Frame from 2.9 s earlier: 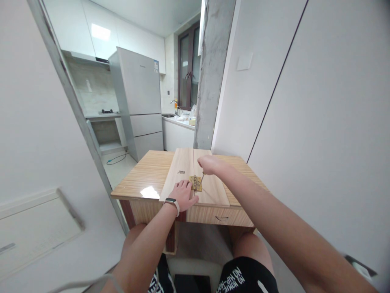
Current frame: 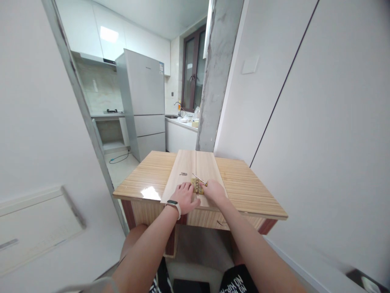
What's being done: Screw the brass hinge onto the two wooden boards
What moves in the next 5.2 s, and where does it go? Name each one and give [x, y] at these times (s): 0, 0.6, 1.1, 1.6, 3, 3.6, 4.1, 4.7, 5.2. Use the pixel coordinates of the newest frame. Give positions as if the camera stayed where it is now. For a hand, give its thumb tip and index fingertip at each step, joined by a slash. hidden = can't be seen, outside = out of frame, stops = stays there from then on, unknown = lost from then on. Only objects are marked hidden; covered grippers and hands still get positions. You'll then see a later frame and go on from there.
yellow and black screwdriver: [204, 183] [195, 170] [188, 171] [201, 162] [199, 170] hidden hidden [193, 175] [192, 173]
small dark screw: [203, 188] [192, 174] [183, 174] hidden hidden hidden hidden hidden hidden
left hand: [200, 200]/[196, 190] [200, 199]/[195, 190] [200, 198]/[195, 187] [200, 199]/[195, 189] [196, 196]/[193, 184] [196, 197]/[193, 187] [196, 196]/[193, 187] [192, 186]/[194, 187] [191, 186]/[192, 188]
right hand: [201, 183]/[207, 188] [193, 175]/[195, 176] [184, 175]/[188, 176] [202, 166]/[200, 163] [195, 170]/[198, 165] [194, 155]/[191, 163] [192, 156]/[193, 164] [189, 156]/[196, 166] [188, 164]/[197, 165]

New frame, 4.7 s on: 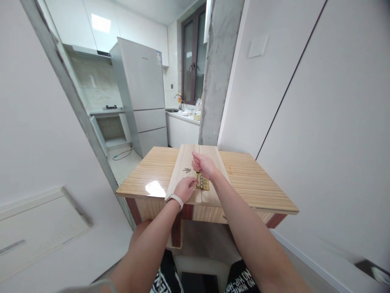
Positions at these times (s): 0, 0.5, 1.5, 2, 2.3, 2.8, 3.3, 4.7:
right hand: [192, 152]/[200, 163] [192, 160]/[201, 160] [196, 161]/[200, 163] [200, 165]/[197, 165] [195, 163]/[201, 162] [199, 163]/[200, 163] [199, 166]/[198, 165] [204, 163]/[201, 165]

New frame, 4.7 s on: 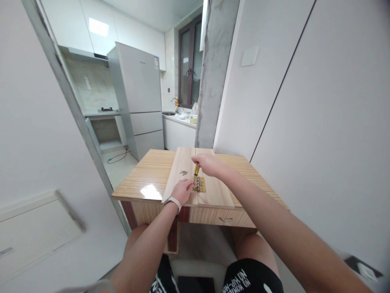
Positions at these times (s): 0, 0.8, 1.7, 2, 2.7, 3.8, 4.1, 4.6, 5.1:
right hand: [200, 165]/[197, 167] [194, 165]/[199, 164] [201, 166]/[196, 168] [192, 166]/[200, 165] [194, 162]/[200, 163] [192, 164]/[199, 164] [194, 164]/[197, 164] [200, 167]/[195, 168] [191, 166]/[200, 165]

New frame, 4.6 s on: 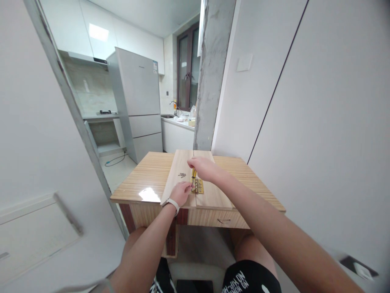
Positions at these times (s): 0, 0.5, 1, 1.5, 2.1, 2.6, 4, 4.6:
right hand: [197, 169]/[193, 170] [189, 167]/[198, 167] [193, 168]/[192, 168] [190, 169]/[196, 165] [194, 168]/[193, 167] [190, 169]/[196, 165] [193, 166]/[196, 165] [192, 172]/[192, 166]

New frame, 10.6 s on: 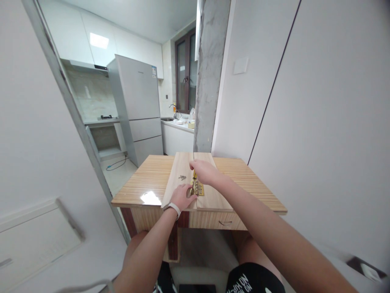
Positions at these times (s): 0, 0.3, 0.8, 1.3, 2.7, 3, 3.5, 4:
yellow and black screwdriver: [194, 177] [195, 179] [193, 178] [194, 180] [195, 176] [210, 179] [232, 207] [236, 221]
small dark screw: [191, 192] [191, 192] [191, 192] [191, 193] [191, 191] [194, 191] [187, 185] [181, 180]
left hand: [196, 196]/[193, 189] [196, 196]/[193, 189] [196, 196]/[193, 189] [196, 196]/[193, 190] [191, 192]/[194, 191] [193, 191]/[193, 192] [194, 187]/[191, 190] [183, 182]/[182, 182]
right hand: [198, 173]/[193, 171] [190, 173]/[194, 175] [193, 176]/[191, 173] [190, 173]/[193, 172] [199, 175]/[194, 174] [214, 180]/[210, 180] [238, 211]/[235, 209] [243, 226]/[240, 223]

